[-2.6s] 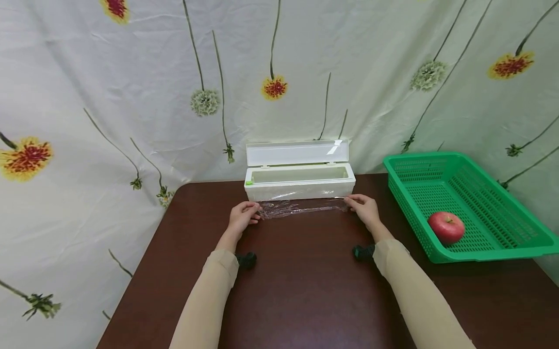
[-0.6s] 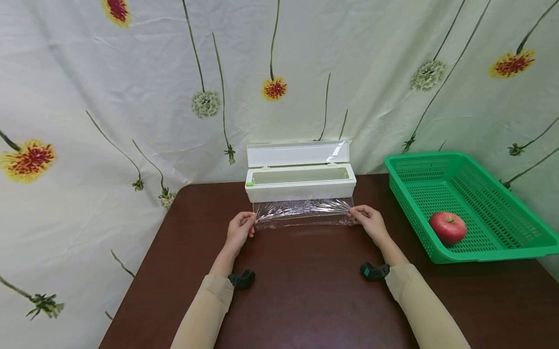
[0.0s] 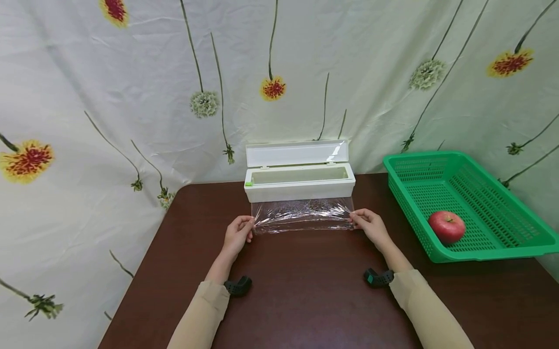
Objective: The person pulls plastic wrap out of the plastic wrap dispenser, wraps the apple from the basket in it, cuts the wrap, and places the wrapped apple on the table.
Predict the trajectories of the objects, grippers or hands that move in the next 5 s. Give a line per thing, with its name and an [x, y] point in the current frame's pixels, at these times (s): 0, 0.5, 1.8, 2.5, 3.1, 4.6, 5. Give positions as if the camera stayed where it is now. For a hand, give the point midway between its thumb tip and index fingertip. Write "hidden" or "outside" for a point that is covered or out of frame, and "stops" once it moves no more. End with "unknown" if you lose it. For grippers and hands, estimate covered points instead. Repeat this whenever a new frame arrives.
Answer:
clear plastic wrap sheet: [302, 210] [302, 213] [303, 219] [303, 222] [304, 224] [304, 230] [304, 230]
left hand: [244, 219] [243, 223] [242, 235] [242, 242] [241, 246] [242, 257] [241, 257]
right hand: [339, 214] [340, 218] [342, 231] [344, 237] [346, 241] [350, 252] [350, 252]

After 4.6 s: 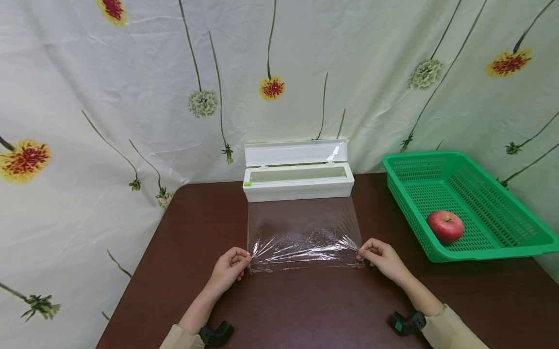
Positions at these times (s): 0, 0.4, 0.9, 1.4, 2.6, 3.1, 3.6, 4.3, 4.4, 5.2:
left hand: [240, 257] [240, 257] [240, 252] [242, 247] [244, 242] stops
right hand: [348, 252] [349, 252] [346, 248] [344, 241] [345, 230] [349, 224] [352, 210] [370, 192] [375, 189] [417, 174]

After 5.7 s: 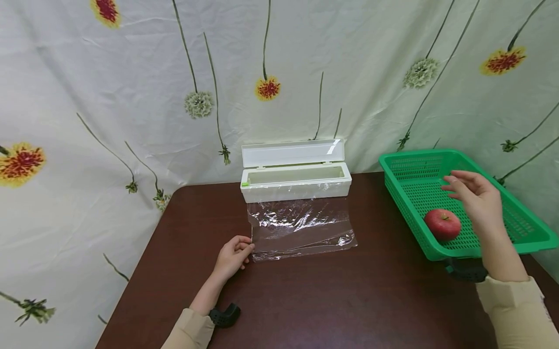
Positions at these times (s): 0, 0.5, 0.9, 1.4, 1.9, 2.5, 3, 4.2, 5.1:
red apple: [442, 224] [442, 224] [442, 224] [442, 224] [442, 224] [442, 224] [443, 226] [444, 219] [448, 208]
right hand: [436, 176] [442, 184] [438, 193] [433, 203] [431, 206] [428, 210] [426, 215] [428, 213] [431, 199]

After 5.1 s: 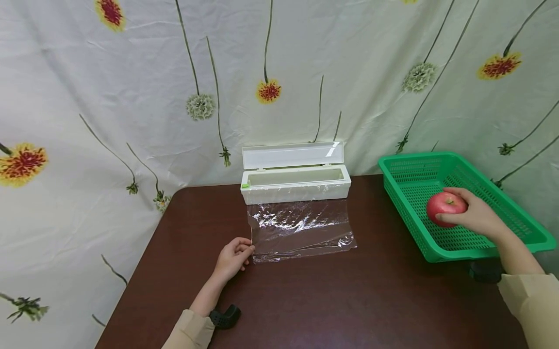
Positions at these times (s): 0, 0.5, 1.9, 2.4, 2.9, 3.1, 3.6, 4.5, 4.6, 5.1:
red apple: [446, 209] [440, 202] [385, 190] [365, 189] [347, 192] [341, 193] [327, 200] [311, 213] [310, 215] [304, 221]
right hand: [429, 201] [424, 193] [370, 183] [350, 182] [331, 185] [325, 187] [311, 194] [297, 209] [295, 210] [289, 216]

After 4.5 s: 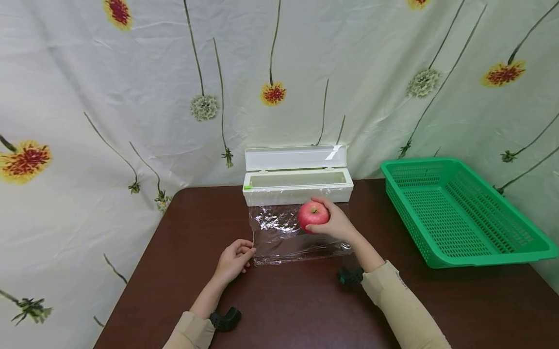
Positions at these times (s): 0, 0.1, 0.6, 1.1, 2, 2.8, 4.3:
red apple: [314, 216] [312, 218] [306, 224] [304, 227] stops
right hand: [299, 211] [297, 213] [291, 219] [288, 221] [285, 224] [286, 223] [302, 227]

